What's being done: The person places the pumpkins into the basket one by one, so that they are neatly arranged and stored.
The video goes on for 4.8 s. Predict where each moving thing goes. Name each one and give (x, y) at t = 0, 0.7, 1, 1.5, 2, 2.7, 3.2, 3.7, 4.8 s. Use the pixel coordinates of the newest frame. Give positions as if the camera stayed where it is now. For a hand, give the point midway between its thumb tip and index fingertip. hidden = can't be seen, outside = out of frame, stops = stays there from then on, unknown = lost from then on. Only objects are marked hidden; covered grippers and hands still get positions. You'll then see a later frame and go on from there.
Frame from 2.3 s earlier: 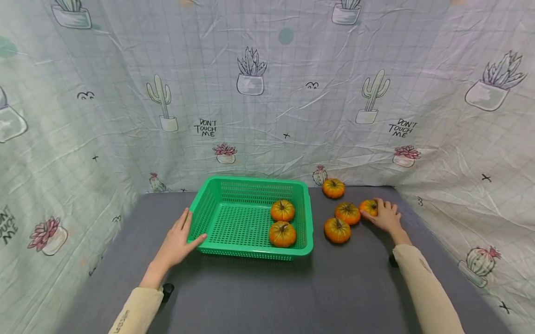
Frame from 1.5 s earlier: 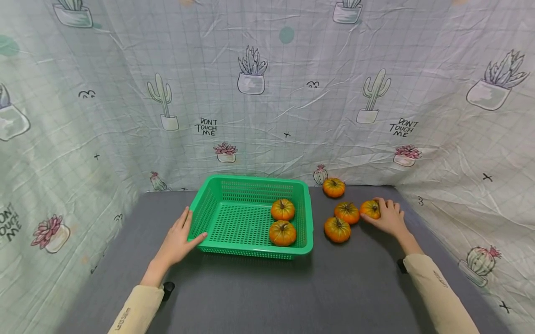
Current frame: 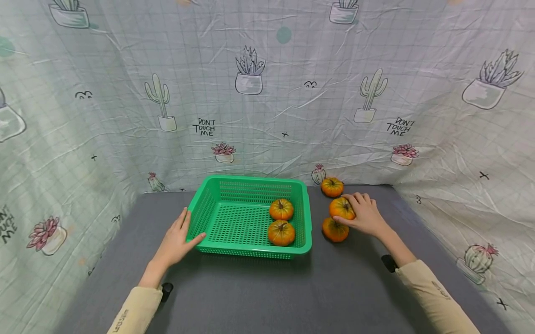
small orange pumpkin: (342, 209) (323, 204) (313, 201) (292, 192) (277, 180) (257, 173) (243, 184) (247, 193) (257, 205)
right hand: (338, 209) (317, 203) (305, 201) (285, 193) (270, 179) (251, 171) (237, 180) (241, 191) (250, 202)

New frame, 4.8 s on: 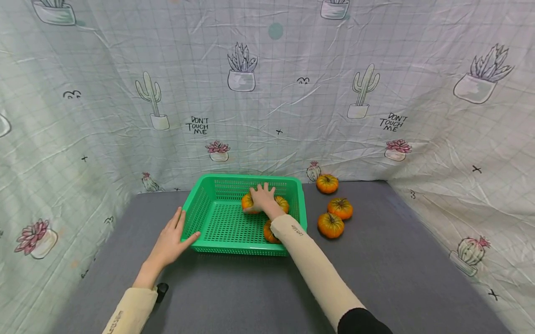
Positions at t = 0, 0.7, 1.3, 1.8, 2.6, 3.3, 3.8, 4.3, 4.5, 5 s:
right hand: (245, 200) (246, 203) (246, 198) (255, 185) (312, 193) (328, 212) (329, 220) (326, 225) stops

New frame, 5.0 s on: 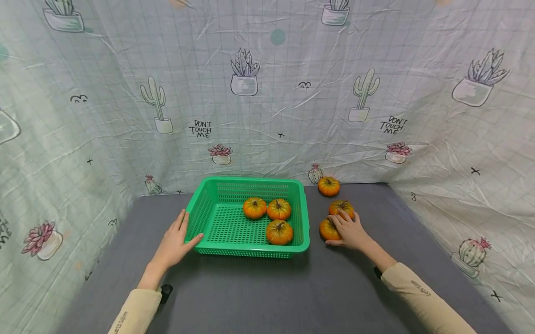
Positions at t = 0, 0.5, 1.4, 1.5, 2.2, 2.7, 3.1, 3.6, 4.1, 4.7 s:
small orange pumpkin: (332, 229) (332, 230) (329, 225) (328, 223) (310, 218) (293, 214) (281, 209) (264, 200) (250, 204) (246, 210)
right hand: (326, 230) (324, 231) (319, 226) (318, 224) (300, 219) (285, 216) (271, 211) (254, 202) (241, 207) (238, 211)

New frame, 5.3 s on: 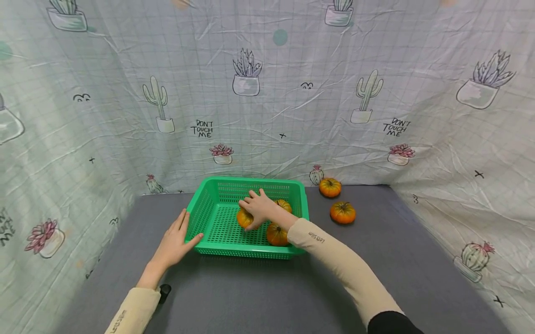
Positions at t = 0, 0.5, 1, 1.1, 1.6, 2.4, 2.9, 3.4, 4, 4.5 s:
small orange pumpkin: (248, 219) (252, 224) (254, 229) stops
right hand: (240, 218) (242, 225) (244, 228) (245, 228) (246, 221) (282, 204) (315, 208) (336, 204) stops

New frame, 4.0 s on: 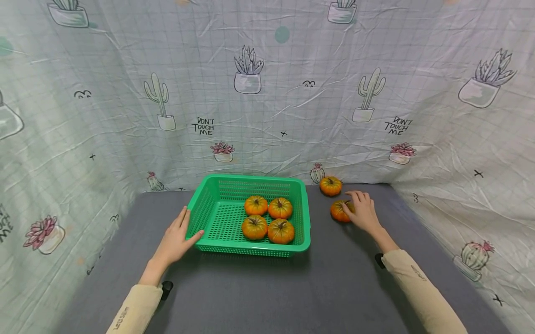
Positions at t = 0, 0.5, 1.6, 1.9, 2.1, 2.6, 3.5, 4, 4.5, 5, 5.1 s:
small orange pumpkin: (342, 211) (343, 211) (343, 210) (342, 211) (342, 210) (343, 211) (341, 209) (331, 204) (315, 198) (293, 195) (289, 194)
right hand: (343, 201) (340, 202) (340, 209) (340, 209) (340, 209) (340, 209) (338, 208) (328, 204) (310, 199) (288, 194) (284, 193)

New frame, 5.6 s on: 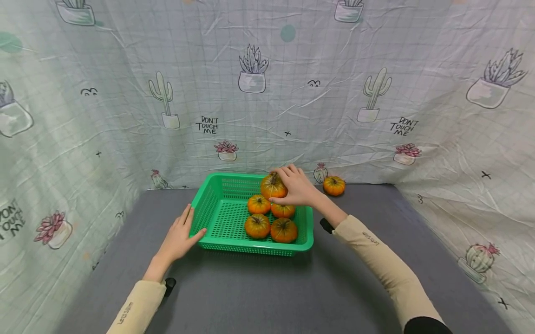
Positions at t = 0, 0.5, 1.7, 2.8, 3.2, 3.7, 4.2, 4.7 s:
small orange pumpkin: (274, 186) (262, 184) (244, 189) (237, 196) (236, 198) (235, 201) stops
right hand: (268, 186) (254, 181) (238, 187) (232, 194) (230, 196) (232, 198) (232, 195) (234, 192)

